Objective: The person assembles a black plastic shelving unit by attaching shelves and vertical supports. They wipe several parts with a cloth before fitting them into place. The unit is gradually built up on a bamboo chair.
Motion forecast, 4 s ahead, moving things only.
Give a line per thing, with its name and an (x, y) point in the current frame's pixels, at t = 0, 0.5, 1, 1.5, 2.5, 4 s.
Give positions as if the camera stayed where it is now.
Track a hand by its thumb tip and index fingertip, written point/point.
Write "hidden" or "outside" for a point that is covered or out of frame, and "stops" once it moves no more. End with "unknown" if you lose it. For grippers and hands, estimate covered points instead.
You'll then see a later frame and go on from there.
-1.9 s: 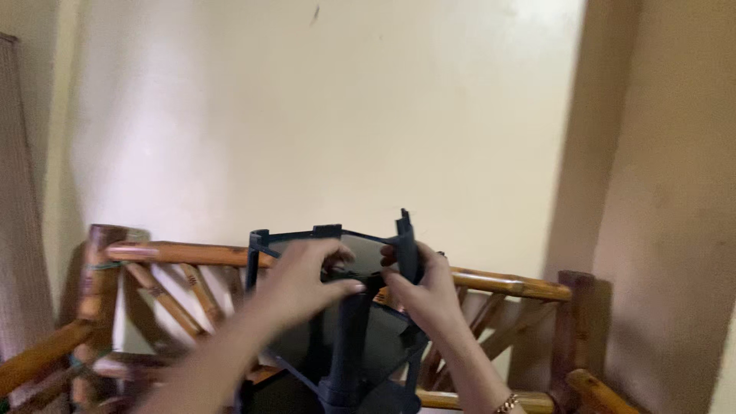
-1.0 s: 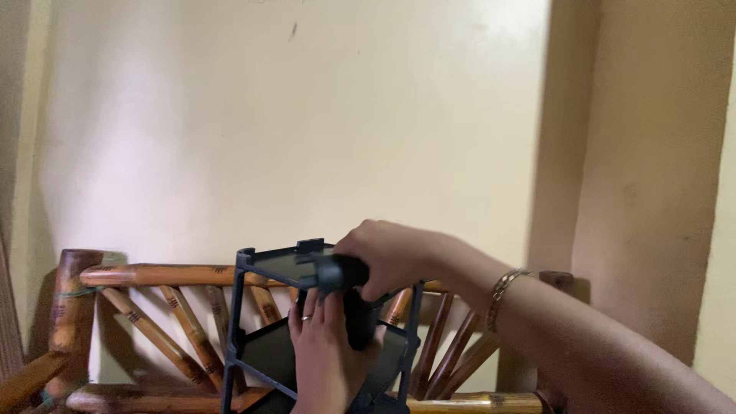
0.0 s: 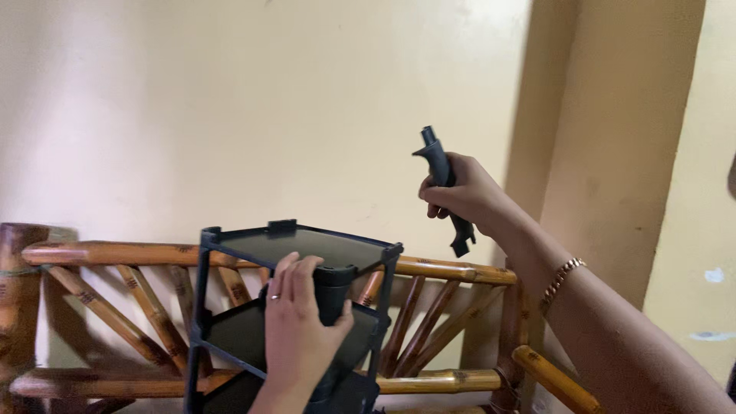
black plastic shelving unit: (293, 328) (307, 316) (303, 324) (304, 326) (298, 326) (308, 326)
black plastic support post: (445, 190) (393, 188) (359, 199) (353, 200) (368, 215) (393, 171)
left hand: (345, 302)/(316, 259) (346, 312)/(315, 261) (352, 316)/(314, 259) (344, 316)/(316, 260) (350, 315)/(316, 249) (346, 305)/(319, 260)
right hand: (420, 192)/(426, 180) (380, 167)/(385, 167) (339, 188)/(347, 175) (329, 187)/(339, 181) (356, 188)/(360, 195) (397, 139)/(388, 152)

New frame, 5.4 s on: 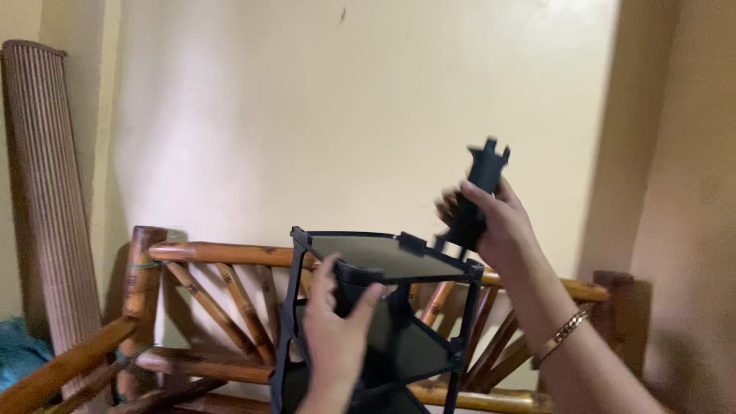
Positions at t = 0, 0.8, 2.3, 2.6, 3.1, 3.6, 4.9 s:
black plastic shelving unit: (377, 331) (377, 335) (372, 356) (366, 357) (359, 354) (356, 366) (353, 400)
black plastic support post: (475, 199) (400, 215) (347, 219) (312, 211) (300, 205) hidden hidden
left hand: (379, 282)/(338, 251) (403, 312)/(361, 270) (358, 310)/(321, 262) (325, 300)/(289, 254) (436, 293)/(418, 254) (414, 299)/(389, 264) (379, 293)/(362, 282)
right hand: (461, 189)/(465, 174) (403, 168)/(383, 192) (451, 259)/(452, 251) (444, 285)/(444, 287) (433, 303)/(442, 267) (495, 400)/(497, 394) outside

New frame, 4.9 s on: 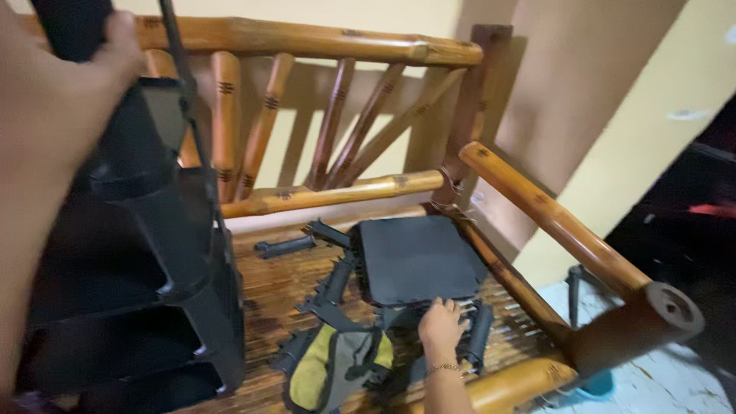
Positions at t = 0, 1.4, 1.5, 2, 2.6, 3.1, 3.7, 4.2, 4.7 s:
black plastic shelving unit: (127, 241) (57, 234) stops
black plastic support post: hidden (303, 255) (304, 270) (299, 294) (306, 270) (312, 276) (319, 283) (317, 280) (324, 280)
grey and yellow cloth: (337, 363) (342, 258) (348, 268) (352, 324) (346, 307) (363, 285) (368, 293) (371, 284) (363, 297)
left hand: (108, 60)/(59, 38) (281, 281)/(283, 258) (280, 288)/(283, 263) (274, 299)/(273, 273) (278, 265)/(263, 234) (277, 283)/(276, 274) (294, 281)/(294, 273) (291, 278)/(292, 267) (296, 281)/(295, 273)
right hand: (434, 309)/(437, 300) (392, 238)/(373, 231) (378, 248)/(365, 231) (363, 257)/(350, 260) (364, 248)/(356, 249) (396, 240)/(382, 234) (379, 249)/(375, 243) (372, 250)/(368, 241) (379, 242)/(376, 234)

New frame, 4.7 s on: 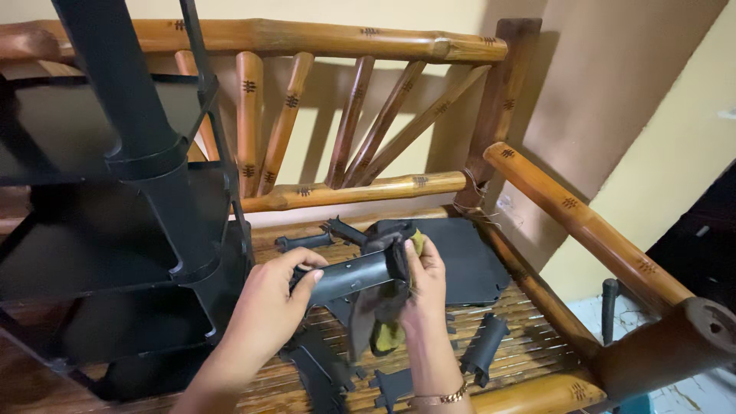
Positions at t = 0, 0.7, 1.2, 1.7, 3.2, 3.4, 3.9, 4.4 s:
black plastic support post: (347, 277) (335, 283) (339, 283) (327, 256) (316, 277) (303, 280) (312, 279) (298, 277)
grey and yellow cloth: (385, 293) (372, 315) (368, 300) (397, 279) (321, 317) (331, 302) (325, 310) (345, 306)
left hand: (320, 276)/(319, 268) (313, 280)/(314, 269) (325, 289)/(318, 299) (306, 268)/(307, 267) (315, 262)/(307, 265) (299, 265)/(293, 271) (304, 268)/(297, 272) (281, 260)/(276, 265)
right hand: (405, 243)/(403, 235) (380, 258)/(373, 249) (378, 251)/(390, 242) (436, 245)/(419, 240) (330, 275)/(332, 271) (334, 288)/(343, 285) (326, 294)/(329, 283) (343, 288)/(349, 281)

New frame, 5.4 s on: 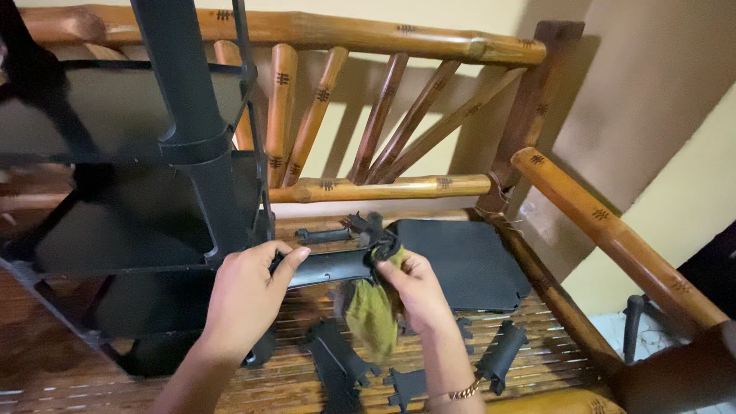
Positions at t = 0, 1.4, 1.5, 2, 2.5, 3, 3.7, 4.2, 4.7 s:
black plastic support post: (325, 268) (346, 262) (326, 246) (301, 236) (314, 240) (318, 249) (353, 263) (330, 262) (307, 282)
grey and yellow cloth: (371, 301) (388, 322) (382, 321) (319, 260) (333, 295) (340, 303) (372, 288) (376, 296) (373, 275)
left hand: (304, 254)/(291, 262) (314, 257)/(303, 265) (297, 248)/(289, 255) (265, 242)/(267, 262) (286, 246)/(288, 252) (289, 256)/(288, 261) (284, 268)/(315, 282) (289, 272)/(311, 272) (270, 251)/(327, 268)
right hand: (379, 258)/(369, 254) (407, 241)/(394, 241) (417, 238)/(403, 243) (297, 305)/(285, 277) (313, 284)/(315, 263) (338, 271)/(340, 242) (393, 254)/(399, 233) (413, 262)/(410, 239) (308, 304)/(325, 245)

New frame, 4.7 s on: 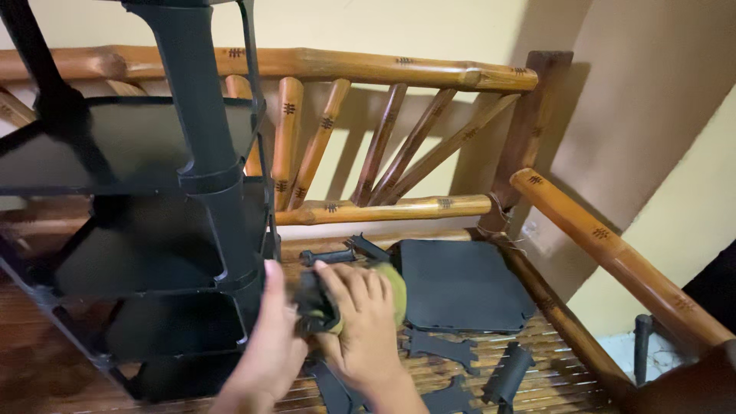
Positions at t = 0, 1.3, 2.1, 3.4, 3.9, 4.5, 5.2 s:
black plastic shelving unit: (152, 216) (152, 216) (152, 216) (177, 157) stops
black plastic support post: (311, 301) (355, 269) (361, 216) outside outside outside outside
grey and yellow cloth: (374, 293) (382, 334) hidden hidden hidden hidden hidden
left hand: (274, 271)/(329, 287) (332, 275)/(326, 292) (105, 196)/(93, 149) outside outside outside outside
right hand: (312, 323)/(327, 265) (397, 272)/(393, 279) (334, 233)/(355, 191) outside outside outside outside

